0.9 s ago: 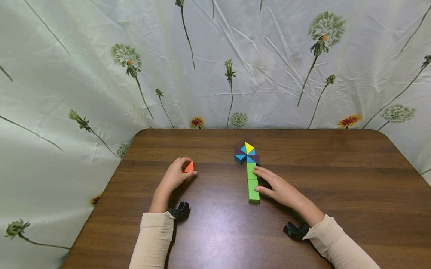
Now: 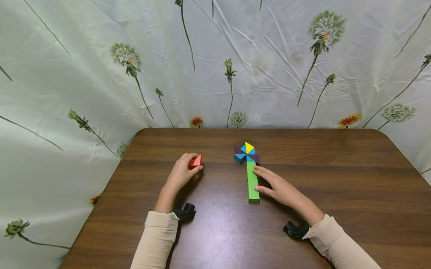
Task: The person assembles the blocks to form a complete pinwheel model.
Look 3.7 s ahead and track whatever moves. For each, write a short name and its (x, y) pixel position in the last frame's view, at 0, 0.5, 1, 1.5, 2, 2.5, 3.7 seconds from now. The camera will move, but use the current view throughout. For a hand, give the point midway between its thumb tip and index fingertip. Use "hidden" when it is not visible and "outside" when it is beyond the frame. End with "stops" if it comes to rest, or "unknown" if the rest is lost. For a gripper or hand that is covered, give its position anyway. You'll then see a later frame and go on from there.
orange triangular block: (197, 162) (205, 161) (220, 164) (230, 169) (230, 170) (238, 169) (242, 163)
left hand: (198, 162) (207, 161) (222, 165) (232, 171) (225, 172) (233, 171) (238, 166)

